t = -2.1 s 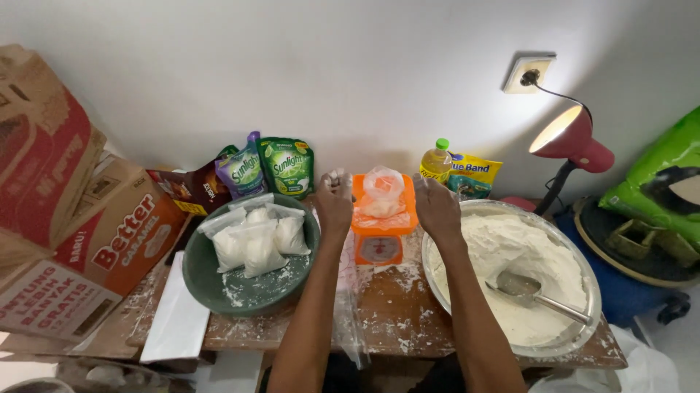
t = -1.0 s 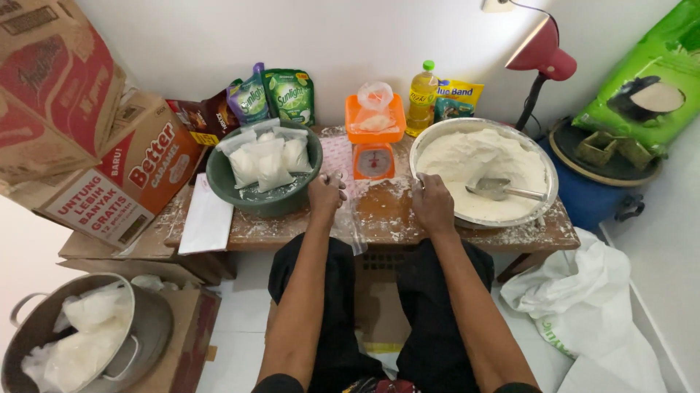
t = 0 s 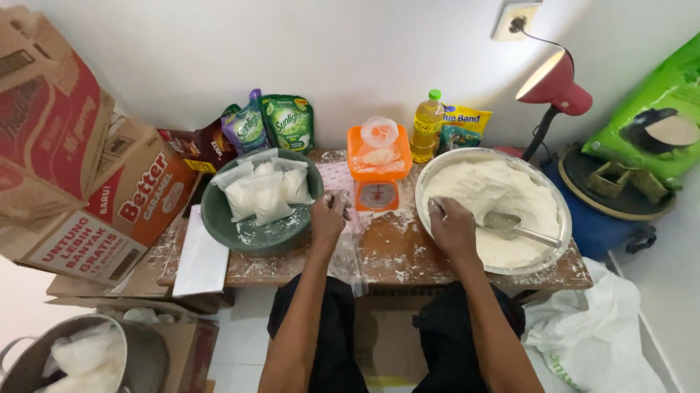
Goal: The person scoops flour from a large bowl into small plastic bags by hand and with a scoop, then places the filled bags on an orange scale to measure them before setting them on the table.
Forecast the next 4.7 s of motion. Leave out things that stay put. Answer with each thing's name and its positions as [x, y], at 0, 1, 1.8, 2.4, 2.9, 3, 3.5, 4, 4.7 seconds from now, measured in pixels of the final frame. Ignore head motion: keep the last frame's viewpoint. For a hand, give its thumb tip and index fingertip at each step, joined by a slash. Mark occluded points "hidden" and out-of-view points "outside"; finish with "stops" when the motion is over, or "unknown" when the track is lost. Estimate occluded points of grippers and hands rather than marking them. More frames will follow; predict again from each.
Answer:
small clear plastic bag of flour: [378, 141] [380, 129] [436, 155] [470, 193] [475, 209] [475, 209] [475, 212] [476, 215] [470, 216]
metal scoop: [512, 226] [512, 226] [512, 226] [512, 226] [504, 215] [502, 215] [505, 215] [525, 217] [495, 220]
left hand: [341, 192]/[346, 198] [370, 111]/[371, 113] [439, 139]/[431, 144] [478, 180]/[470, 182] [477, 194]/[470, 197] [478, 195]/[470, 196] [475, 196]/[468, 198] [476, 198]/[469, 201] [476, 204]/[473, 204]
right hand: [432, 203]/[433, 201] [399, 119]/[399, 130] [463, 147]/[460, 161] [497, 189]/[499, 193] [525, 220]/[529, 219] [525, 220]/[525, 224] [530, 222]/[527, 229] [560, 229]/[553, 230] [526, 220]/[523, 225]

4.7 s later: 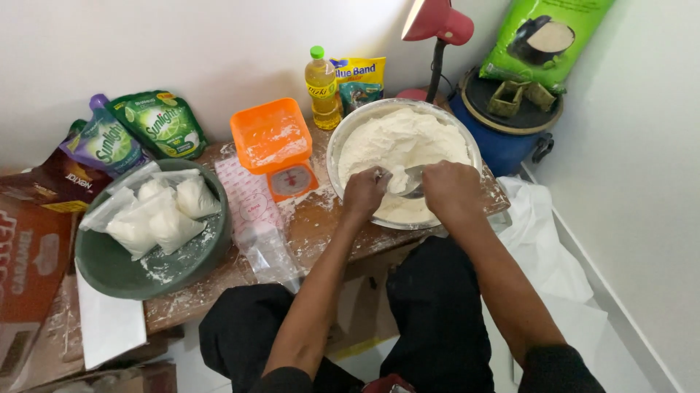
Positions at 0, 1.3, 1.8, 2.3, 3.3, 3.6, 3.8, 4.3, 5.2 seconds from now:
small clear plastic bag of flour: [390, 186] [400, 189] [400, 187] [401, 180] [394, 151] [365, 139] [333, 118] [260, 122] [261, 133]
metal scoop: [416, 182] [447, 179] [432, 182] [425, 184] [412, 187] stops
left hand: [388, 177]/[387, 176] [393, 176]/[391, 177] [397, 175]/[397, 176] [396, 165]/[400, 165] [383, 151]/[373, 130] [345, 137]/[335, 117] [305, 116]/[291, 95] [225, 115]/[219, 104] [199, 194]/[199, 184]
right hand: [439, 182]/[437, 188] [478, 187]/[474, 190] [454, 194]/[456, 197] [443, 186]/[446, 187] [416, 156]/[420, 160] [383, 139]/[385, 145] [345, 121]/[349, 127] [260, 108]/[271, 111] [297, 166]/[305, 169]

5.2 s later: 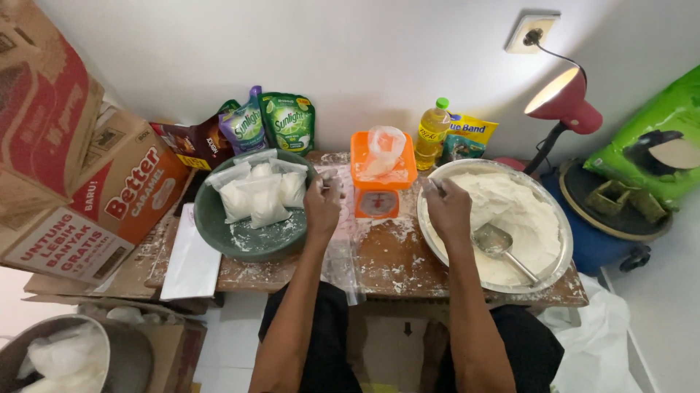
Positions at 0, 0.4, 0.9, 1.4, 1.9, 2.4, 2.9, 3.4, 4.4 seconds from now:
small clear plastic bag of flour: [383, 153] [383, 153] [383, 153] [383, 153] [383, 153] [380, 141] [381, 132] [415, 136] [469, 209]
left hand: [336, 181]/[336, 173] [330, 221]/[332, 215] [328, 248]/[328, 240] [347, 217]/[347, 213] [356, 139]/[354, 136] [370, 131]/[369, 130] [371, 131]/[373, 119] [404, 135]/[407, 123] [471, 196]/[469, 189]
right hand: [426, 186]/[428, 190] [444, 253]/[444, 253] [457, 301]/[453, 298] [424, 228]/[425, 227] [404, 142]/[404, 144] [392, 133]/[398, 137] [395, 132]/[396, 141] [435, 140]/[431, 147] [495, 217]/[493, 226]

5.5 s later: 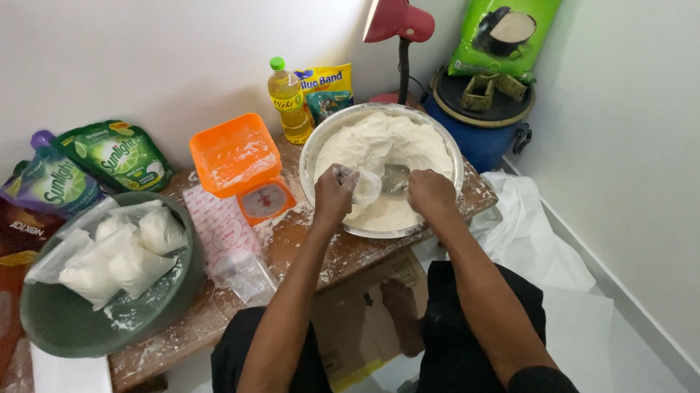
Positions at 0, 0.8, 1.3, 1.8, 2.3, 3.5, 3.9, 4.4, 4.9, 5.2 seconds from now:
small clear plastic bag of flour: [364, 189] [367, 188] [366, 188] [364, 192] [362, 189] [368, 189] [365, 189] [368, 193] [362, 184] [356, 170]
metal scoop: [400, 180] [414, 166] [393, 186] [384, 191] [382, 188] [394, 184] [393, 192] stops
left hand: [356, 176]/[353, 179] [355, 172]/[354, 175] [363, 177]/[362, 178] [361, 177]/[360, 178] [356, 181]/[357, 175] [353, 179]/[358, 173] [350, 174]/[355, 171] [366, 181]/[358, 165] [340, 176]/[339, 159] [329, 161]/[327, 151]
right hand: [417, 189]/[418, 193] [433, 179]/[437, 175] [417, 191]/[421, 191] [410, 188]/[410, 190] [406, 188]/[403, 183] [406, 179]/[407, 179] [388, 186]/[384, 189] [379, 184]/[380, 185] [389, 166]/[390, 175] [381, 156]/[380, 165]

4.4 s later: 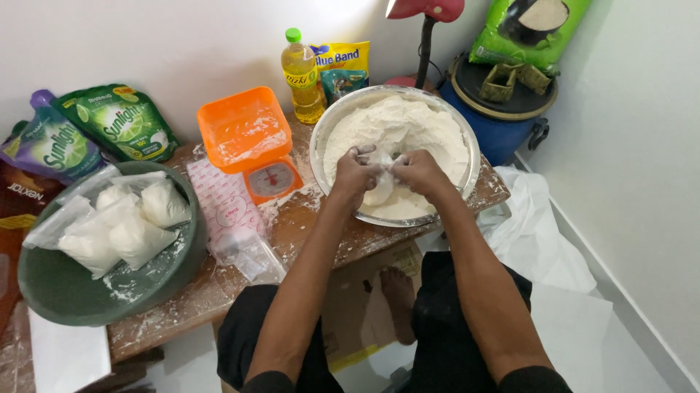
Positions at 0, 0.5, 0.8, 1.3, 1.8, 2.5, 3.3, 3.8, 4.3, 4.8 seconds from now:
small clear plastic bag of flour: [380, 179] [375, 169] [372, 154] [298, 117] [236, 125] stops
left hand: [381, 166]/[373, 150] [355, 159]/[355, 142] [348, 143]/[346, 131] [252, 97]/[246, 86] [196, 111]/[194, 104] [155, 149]/[151, 149] [206, 237]/[201, 232] [209, 243]/[204, 235] [204, 236]/[204, 229] [178, 139]/[177, 139]
right hand: [393, 170]/[394, 172] [406, 152]/[406, 161] [402, 140]/[399, 150] [309, 83]/[313, 95] [245, 99]/[257, 107] [271, 124]/[276, 129] [341, 183]/[341, 187] [341, 185]/[342, 188] [329, 190]/[331, 189] [270, 135]/[273, 133]

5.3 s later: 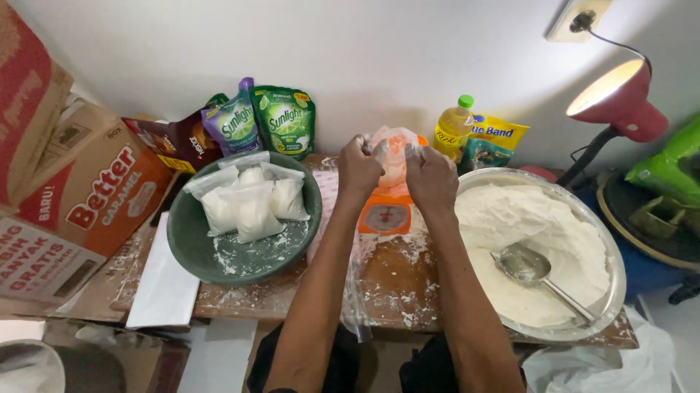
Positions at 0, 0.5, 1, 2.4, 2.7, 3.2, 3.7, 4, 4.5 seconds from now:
small clear plastic bag of flour: [394, 154] [404, 149] [425, 163] [515, 244] [508, 260] [508, 265] [508, 266] [507, 262] [502, 258]
metal scoop: [534, 272] [534, 272] [534, 272] [534, 272] [541, 269] [538, 267] [560, 263] [581, 261] [564, 274]
left hand: [382, 140]/[376, 148] [392, 145]/[392, 139] [413, 150]/[412, 140] [529, 240]/[520, 245] [525, 253]/[517, 257] [524, 256]/[514, 262] [521, 257]/[511, 263] [521, 253]/[512, 260] [519, 251]/[513, 257]
right hand: [411, 149]/[417, 169] [419, 154]/[418, 167] [452, 159]/[445, 176] [575, 257]/[561, 269] [571, 291]/[571, 289] [569, 288]/[566, 291] [597, 291]/[591, 296] [622, 294]/[624, 297] [619, 313]/[614, 301]

